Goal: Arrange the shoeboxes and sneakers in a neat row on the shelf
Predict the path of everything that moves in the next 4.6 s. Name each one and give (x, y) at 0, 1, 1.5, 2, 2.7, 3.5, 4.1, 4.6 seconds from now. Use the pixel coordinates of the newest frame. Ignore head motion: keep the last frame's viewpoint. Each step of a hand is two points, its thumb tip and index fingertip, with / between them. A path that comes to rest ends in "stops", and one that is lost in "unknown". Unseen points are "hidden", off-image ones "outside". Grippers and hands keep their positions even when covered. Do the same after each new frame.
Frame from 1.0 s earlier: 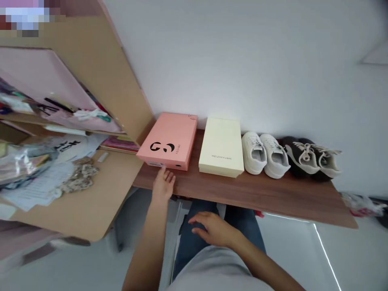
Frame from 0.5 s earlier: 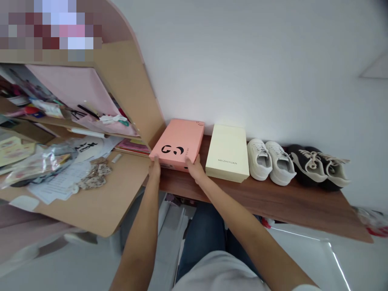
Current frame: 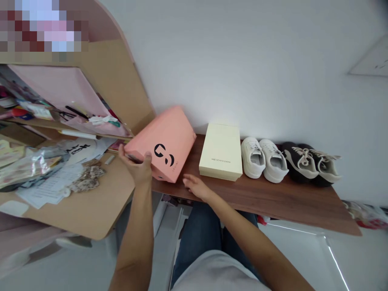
white sneaker: (253, 158) (253, 158) (253, 158) (253, 158) (253, 158) (253, 158) (266, 155) (262, 157)
white sneaker: (273, 161) (273, 161) (273, 161) (273, 161) (273, 161) (273, 161) (291, 164) (284, 166)
right hand: (182, 179)/(182, 176) (214, 214)/(209, 215) (239, 169)/(239, 164) (238, 171)/(232, 165) (243, 162)/(239, 162) (274, 171)/(280, 166) (299, 177)/(301, 179) (294, 180)/(291, 180)

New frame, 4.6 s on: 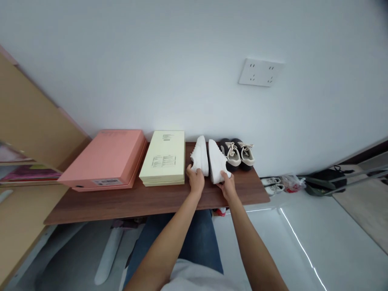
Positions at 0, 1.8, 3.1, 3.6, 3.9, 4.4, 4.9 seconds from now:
left hand: (197, 171)/(193, 164) (224, 202)/(228, 195) (118, 251)/(117, 258) (40, 195)/(46, 191) (56, 174)/(58, 170) (80, 162)/(86, 163) (77, 166)/(89, 168)
right hand: (222, 171)/(224, 171) (259, 172)/(262, 172) (131, 262)/(130, 246) (107, 201)/(114, 186) (105, 179)/(119, 163) (117, 162)/(144, 157) (119, 167)/(144, 161)

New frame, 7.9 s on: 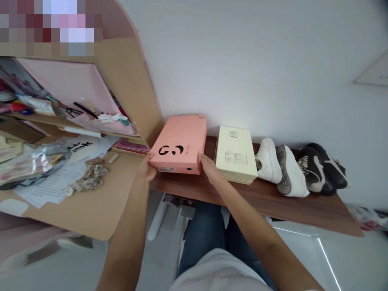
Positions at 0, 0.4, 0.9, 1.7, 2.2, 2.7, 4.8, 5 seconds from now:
left hand: (155, 154)/(158, 150) (156, 153)/(156, 147) (158, 153)/(158, 148) (146, 141)/(145, 139) (214, 153)/(211, 147) (212, 156)/(216, 158) (220, 151)/(221, 148) (214, 156)/(218, 156)
right hand: (199, 154)/(194, 153) (193, 156)/(190, 156) (193, 158)/(190, 158) (202, 156)/(202, 148) (255, 156)/(257, 148) (247, 161)/(244, 159) (241, 160)/(237, 152) (249, 161)/(249, 152)

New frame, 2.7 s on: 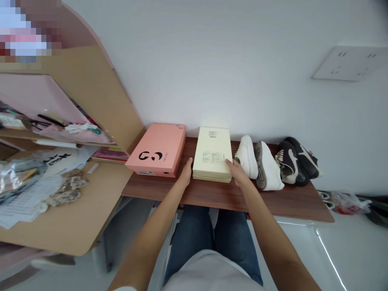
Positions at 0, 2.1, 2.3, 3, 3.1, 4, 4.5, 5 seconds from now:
cream shoebox: (213, 154) (204, 151) (208, 151) (211, 150) (209, 150) (207, 153) stops
left hand: (191, 158)/(197, 160) (193, 153)/(197, 150) (191, 158)/(196, 157) (194, 164)/(196, 161) (194, 163)/(194, 159) (195, 162)/(190, 156) (196, 161)/(192, 156) (194, 162)/(186, 156)
right hand: (225, 160)/(225, 158) (215, 160)/(214, 152) (223, 161)/(225, 151) (234, 159)/(228, 158) (231, 160)/(225, 160) (220, 167)/(217, 164) (220, 166)/(217, 163) (221, 163)/(224, 158)

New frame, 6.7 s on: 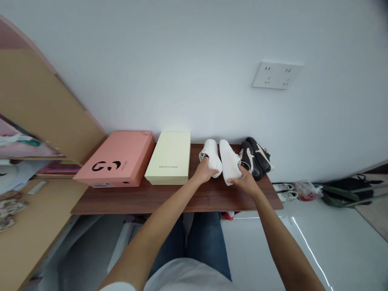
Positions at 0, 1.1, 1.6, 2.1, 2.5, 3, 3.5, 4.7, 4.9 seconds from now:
white sneaker: (230, 162) (223, 157) stops
black sneaker with beige laces: (249, 159) (249, 159) (249, 159) (249, 159) (248, 160) (246, 157) (240, 155) (240, 151) (235, 155)
black sneaker with beige laces: (261, 155) (261, 155) (261, 155) (261, 155) (260, 155) (260, 156) (257, 155) (256, 155) (252, 157)
left hand: (218, 173)/(211, 164) (211, 173)/(212, 165) (211, 174)/(212, 167) (228, 168)/(229, 160) (256, 181)/(248, 172) (255, 174)/(253, 168) (249, 172)/(248, 167) (251, 159)/(250, 154) (247, 156)/(248, 150)
right hand: (228, 180)/(233, 172) (220, 176)/(222, 167) (218, 177)/(220, 169) (236, 159)/(236, 157) (262, 162)/(264, 164) (259, 166)/(263, 163) (256, 169)/(258, 164) (253, 162)/(254, 159) (248, 161)/(247, 158)

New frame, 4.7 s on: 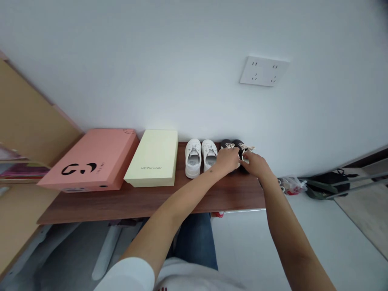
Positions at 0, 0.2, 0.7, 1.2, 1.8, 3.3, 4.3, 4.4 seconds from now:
pink shoebox: (91, 160) (91, 160) (91, 160) (91, 160) (88, 162) (44, 149) (86, 162) (86, 162)
left hand: (238, 158)/(237, 153) (233, 156)/(235, 149) (155, 220)/(164, 217) (86, 213)/(86, 207) (51, 180)/(60, 178) (54, 178)/(2, 169) (119, 197)/(120, 180) (127, 195)/(118, 177)
right hand: (240, 161)/(242, 158) (235, 161)/(234, 157) (192, 211)/(193, 204) (116, 239)/(118, 228) (95, 175)/(126, 163) (100, 211)/(113, 201) (169, 198)/(169, 194) (171, 184)/(175, 177)

